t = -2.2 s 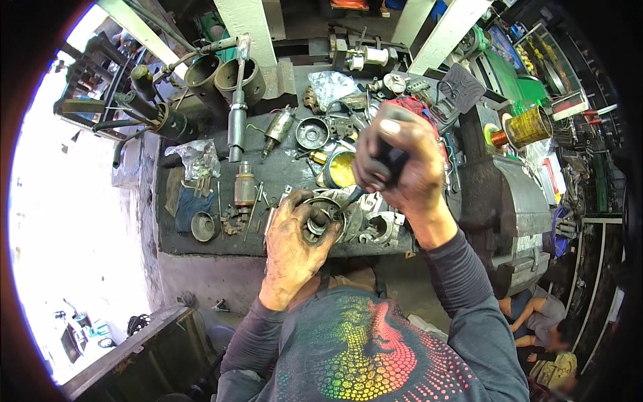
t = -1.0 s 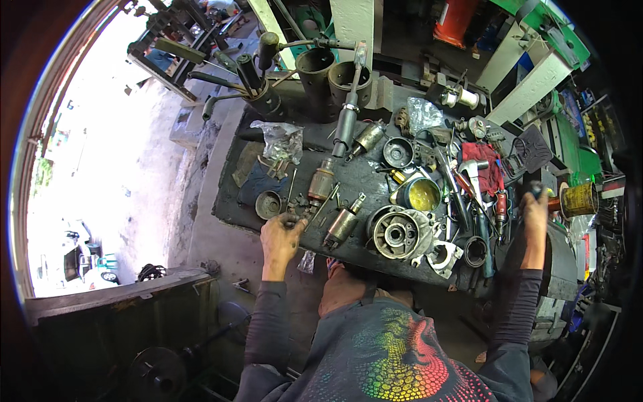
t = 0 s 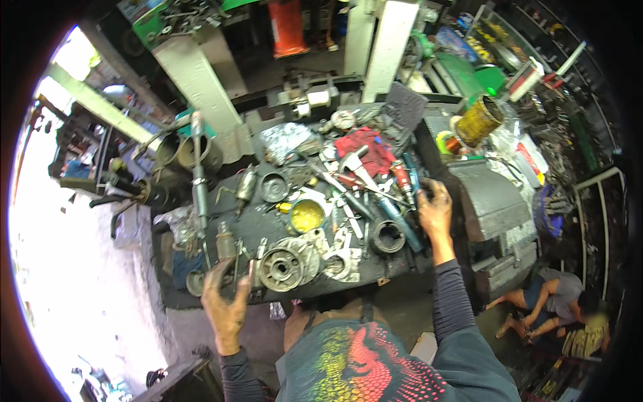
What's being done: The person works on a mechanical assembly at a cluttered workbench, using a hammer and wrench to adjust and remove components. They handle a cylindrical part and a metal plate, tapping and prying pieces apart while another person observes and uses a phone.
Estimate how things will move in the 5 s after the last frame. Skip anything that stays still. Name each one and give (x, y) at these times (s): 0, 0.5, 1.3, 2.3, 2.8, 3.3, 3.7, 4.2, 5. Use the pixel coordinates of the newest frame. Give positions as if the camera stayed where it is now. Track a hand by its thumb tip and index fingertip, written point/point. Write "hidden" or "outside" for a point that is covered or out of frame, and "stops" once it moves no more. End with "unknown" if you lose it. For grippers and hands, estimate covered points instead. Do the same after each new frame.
round aluminium starter housing: (288, 264) (299, 256) (303, 254) (301, 262) stops
small steel wrench: hidden hidden hidden (343, 249) (341, 254) (375, 248) (331, 227) (322, 239) (342, 250)
left hand: (248, 279)/(231, 262) (323, 256)/(300, 233) (322, 259)/(304, 237) (305, 264)/(306, 245) (302, 254)/(307, 234) (304, 249)/(308, 232) (309, 248)/(312, 231) (312, 251)/(312, 235) (296, 253)/(303, 240)
right hand: (421, 191)/(422, 180) (403, 204)/(403, 198) (421, 208)/(421, 205) (339, 289)/(331, 270) (350, 263)/(346, 247) (370, 252)/(373, 237) (330, 247)/(348, 244) (339, 251)/(342, 236) (352, 228)/(349, 224)

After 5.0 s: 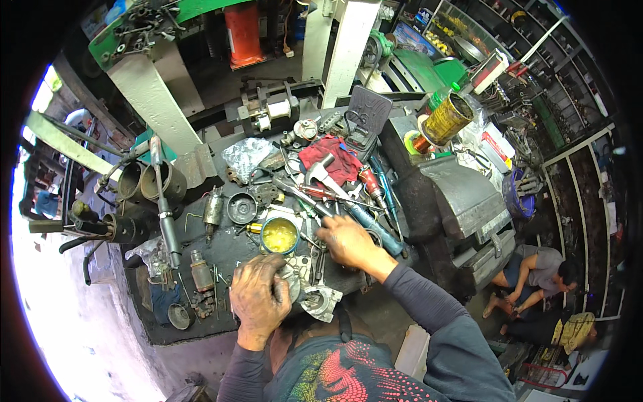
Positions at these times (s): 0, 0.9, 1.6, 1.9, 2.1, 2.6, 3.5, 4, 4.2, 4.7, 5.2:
round aluminium starter housing: (284, 281) (283, 276) (266, 284) stops
chrome ratchet wrench with black grip: (304, 199) (315, 160) (408, 360) (484, 345) (523, 329) (520, 317) (543, 301) (492, 347) (453, 358) (417, 363) (382, 361)
dark socket extension bar: hidden hidden hidden hidden (491, 201) (491, 201) (553, 283) (465, 350) (424, 364) (382, 360) (359, 354)
left hand: (275, 277)/(280, 263) (294, 272)/(287, 255) (378, 338)/(387, 324) (482, 334)/(476, 332) (517, 319)/(512, 319) (524, 259)/(521, 251) (552, 294)/(541, 279) (452, 359)/(453, 337) (408, 365)/(426, 348) (378, 367)/(390, 343) (363, 360)/(350, 347)
right hand: (326, 240)/(323, 236) (334, 182)/(340, 189) (418, 354)/(387, 341) (491, 343)/(460, 335) (527, 328)/(503, 326) (524, 311)/(512, 311) (544, 296)/(531, 289) (471, 357)/(474, 340) (431, 366)/(438, 346) (393, 362)/(409, 346) (372, 362)/(379, 340)

